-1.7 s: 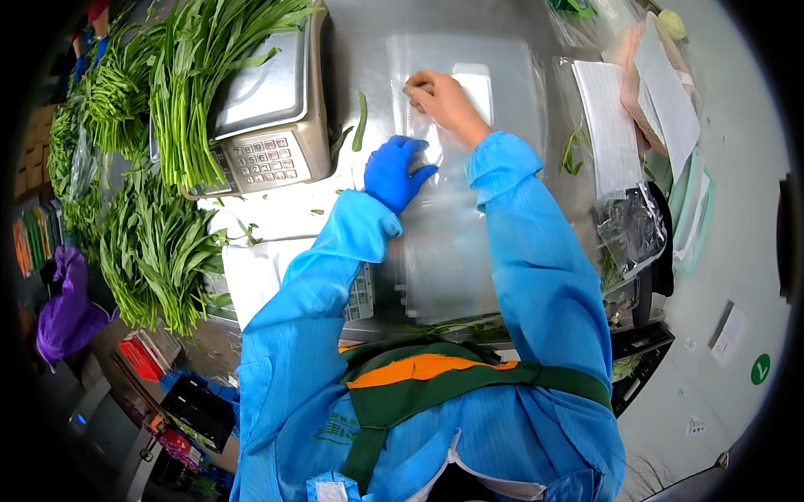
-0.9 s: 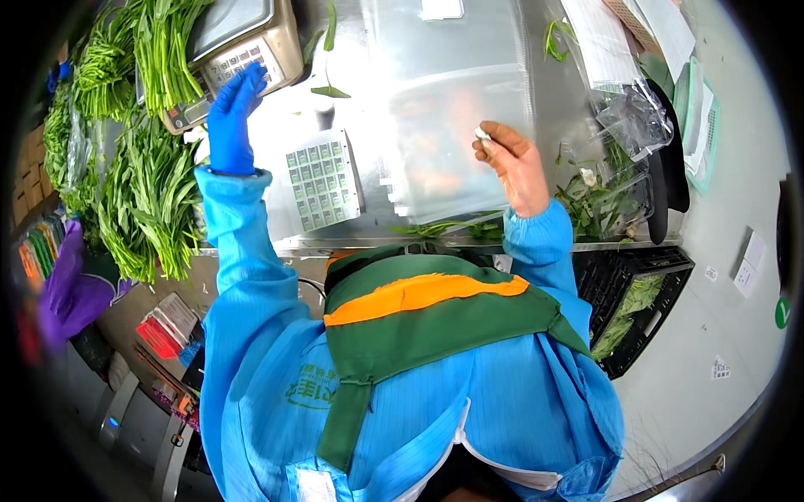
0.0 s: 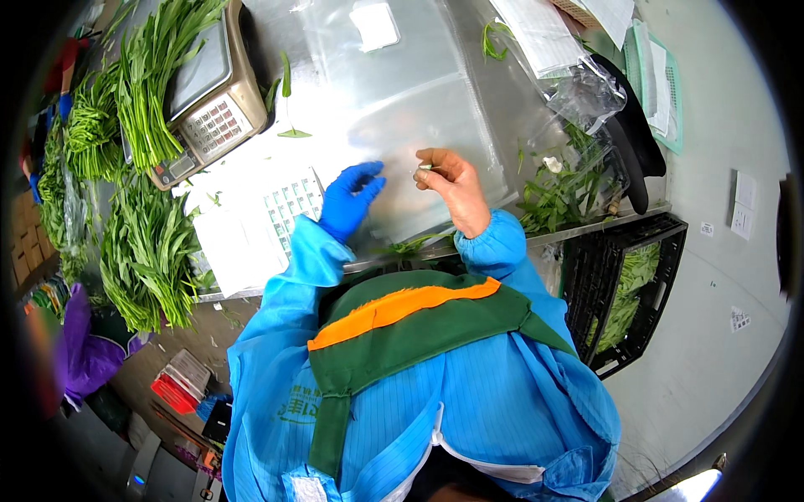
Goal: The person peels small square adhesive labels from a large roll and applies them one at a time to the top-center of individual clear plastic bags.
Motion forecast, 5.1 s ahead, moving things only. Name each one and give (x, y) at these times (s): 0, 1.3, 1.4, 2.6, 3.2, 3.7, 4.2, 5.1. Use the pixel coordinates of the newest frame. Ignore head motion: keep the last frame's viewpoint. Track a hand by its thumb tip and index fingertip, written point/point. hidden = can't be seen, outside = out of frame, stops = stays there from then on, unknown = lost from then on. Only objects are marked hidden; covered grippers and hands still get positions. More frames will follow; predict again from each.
large white sheet with green labels: (258, 223) (258, 223) (258, 223) (273, 195) (279, 234) (273, 213) (271, 211) hidden
small green and white label: (425, 166) (424, 162) (415, 170) (382, 209) (378, 216) (394, 210) (353, 199) (348, 180)
left hand: (381, 183)/(377, 168) (285, 182)/(267, 149) (278, 220)/(257, 185) (243, 268)/(228, 258) (277, 255)/(247, 246) (309, 197)/(285, 181) (310, 183)/(267, 179) unknown
right hand: (423, 176)/(419, 158) (423, 166)/(421, 157) (413, 173)/(410, 164) (382, 213)/(376, 203) (381, 224)/(373, 212) (393, 210)/(392, 205) (355, 202)/(357, 198) (350, 182)/(355, 179)

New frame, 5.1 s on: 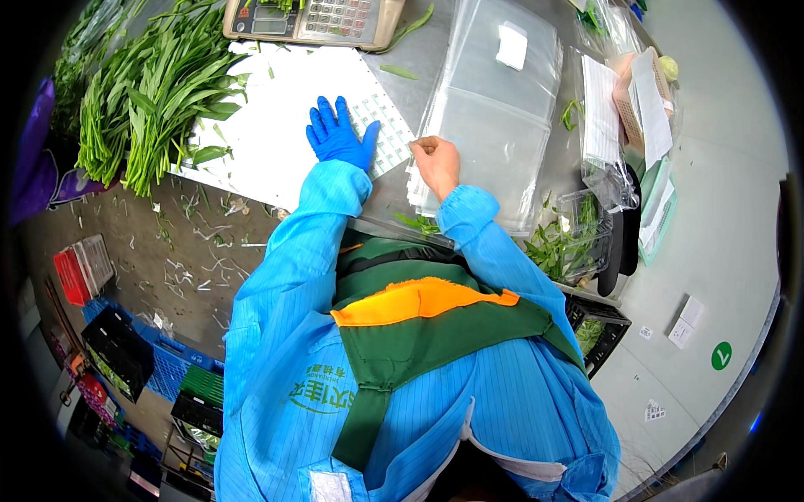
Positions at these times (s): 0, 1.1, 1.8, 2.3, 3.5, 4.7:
large white sheet with green labels: hidden (320, 133) (320, 131) (319, 130) (322, 130) (360, 104)

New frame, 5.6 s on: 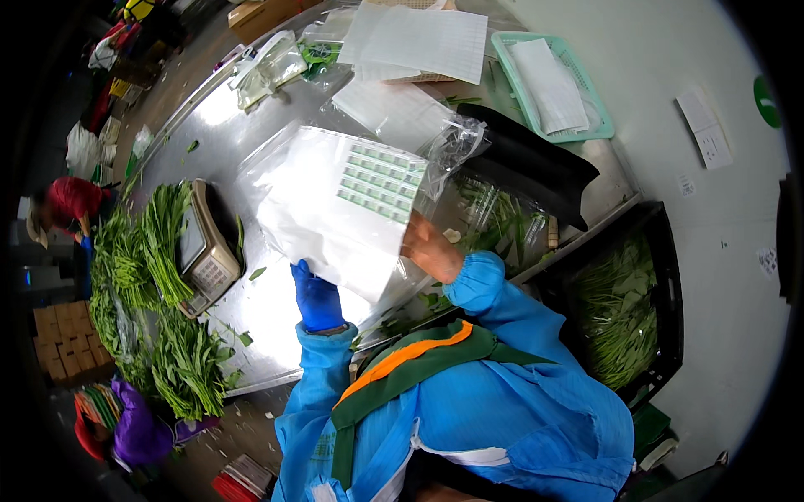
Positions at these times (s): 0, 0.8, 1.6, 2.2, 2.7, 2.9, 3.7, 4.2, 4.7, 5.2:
large white sheet with green labels: (342, 207) (413, 233) (543, 73) (546, 84) stops
long strip of small square labels: (266, 83) (266, 83) (266, 83) (266, 83) (266, 83) (266, 83) (279, 80) (241, 198) (298, 259) (302, 281)
left hand: (302, 266)/(301, 246) (343, 261)/(343, 247) (370, 225)/(371, 212) (375, 250)/(376, 238) (335, 258)/(337, 249) (310, 276)/(312, 268) (265, 273)/(265, 265) (242, 227)/(252, 215) (301, 275)/(295, 260) (296, 319)/(291, 302)
right hand: (408, 226)/(393, 207) (469, 193)/(453, 182) (582, 109)/(579, 86) (506, 147)/(504, 128) (438, 130)/(426, 113) (369, 138)/(355, 128) (274, 87)/(283, 76) (273, 213)/(272, 208) (289, 251)/(303, 252) (306, 277)/(316, 284)

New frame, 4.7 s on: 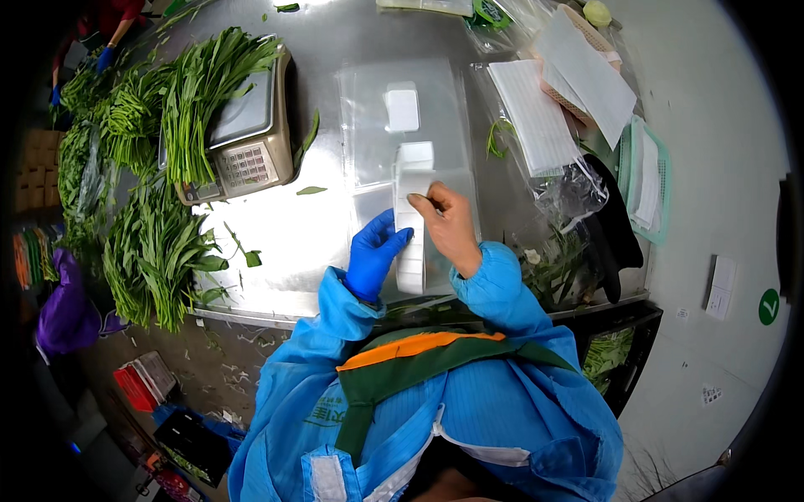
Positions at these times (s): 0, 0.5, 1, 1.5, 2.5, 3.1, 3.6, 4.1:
long strip of small square labels: (412, 213) (399, 238) (400, 196) (341, 221) (316, 178) (308, 219) (342, 254) (317, 244)
stack of clear plastic bags: (404, 119) (404, 119) (404, 119) (404, 119) (405, 119) (417, 241) stops
left hand: (406, 233)/(400, 210) (372, 277)/(369, 254) (220, 372)/(211, 370) (331, 218)/(357, 203) (299, 182)/(311, 157) (314, 245)/(315, 229) (351, 284)/(349, 266) (245, 275)/(241, 256)
right hand: (410, 200)/(423, 210) (407, 236)/(410, 247) (409, 197)/(411, 212) (371, 235)/(356, 217) (434, 92)/(434, 82) (421, 253)/(422, 220) (361, 250)/(354, 235) (442, 203)/(435, 195)

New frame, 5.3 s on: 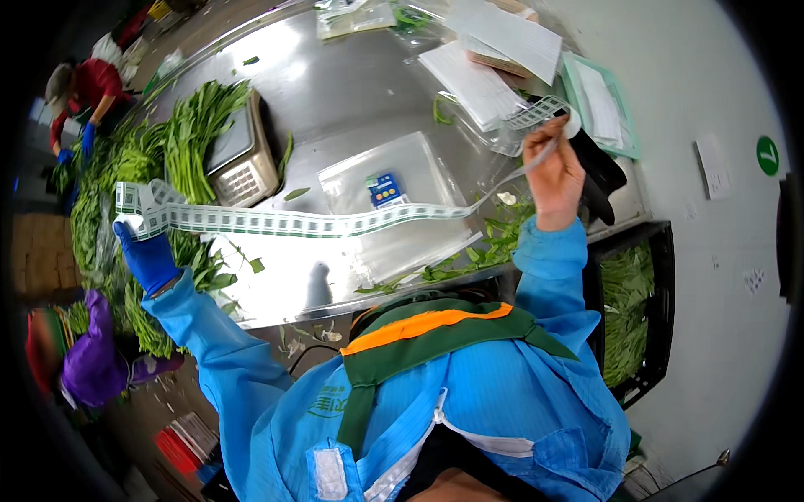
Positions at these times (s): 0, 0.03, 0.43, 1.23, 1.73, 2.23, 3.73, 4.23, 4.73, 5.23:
long strip of small square labels: (314, 225) (305, 230) (212, 234) (243, 258) (250, 257) (261, 255) (285, 235) (285, 233) (281, 230) (280, 226)
small square label: hidden hidden hidden hidden hidden hidden (403, 194) (395, 180) stops
left hand: (123, 225)/(133, 204) (115, 237)/(124, 216) (152, 293)/(149, 286) (303, 261)/(315, 238) (298, 260)/(309, 242) (319, 269)/(330, 257) (368, 226)/(380, 223) (368, 229)/(379, 228) (355, 224)/(373, 217) (353, 221)/(368, 213)
right hand: (565, 138)/(564, 118) (546, 133)/(546, 111) (306, 206)/(296, 196) (341, 228)/(340, 260) (342, 245)/(336, 239) (339, 241)/(329, 226) (413, 203)/(407, 199) (403, 184)/(400, 181) (390, 235)/(381, 228) (405, 243)/(392, 236)

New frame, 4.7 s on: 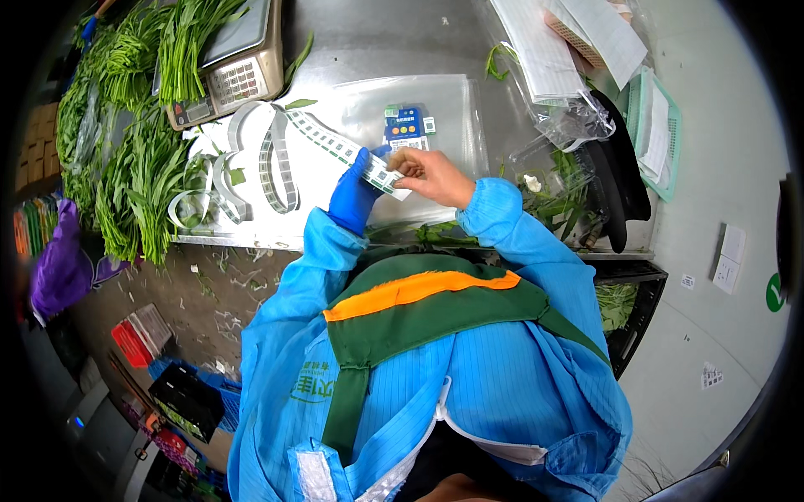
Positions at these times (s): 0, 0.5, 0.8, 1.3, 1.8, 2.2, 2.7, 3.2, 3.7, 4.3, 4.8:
long strip of small square labels: (271, 159) (269, 169) (269, 170) (271, 166) (271, 167) (266, 167) (238, 165) stops
clear plastic bag with blue label: (406, 143) (406, 143) (406, 143) (406, 143) (406, 143) (406, 143) (406, 143) (381, 65) (392, 29) stops
small square label: (430, 124) (430, 124) (430, 124) (430, 124) (430, 124) (430, 124) (430, 124) (413, 55) (415, 25) stops
small square label: hidden hidden hidden hidden hidden (409, 134) (458, 134) (451, 135) (431, 126) stops
small square label: hidden hidden hidden hidden hidden hidden (474, 166) (469, 157) (456, 139) (461, 150) hidden
left hand: (362, 157)/(383, 153) (361, 156)/(380, 150) (371, 163)/(390, 158) (388, 180)/(393, 167) (387, 180)/(397, 166) (345, 195)/(349, 177) (386, 170)/(383, 156) (309, 58)/(315, 59) (397, 181)/(397, 163) (427, 142)/(421, 119) (426, 144)/(422, 122)
right hand: (398, 185)/(390, 173) (414, 204)/(402, 192) (402, 193)/(389, 154) (408, 198)/(392, 167) (407, 196)/(390, 160) (413, 194)/(411, 145) (460, 140)/(455, 118) (451, 140)/(452, 136) (436, 126)/(437, 124) (447, 129)/(450, 125) (436, 143)/(441, 136)

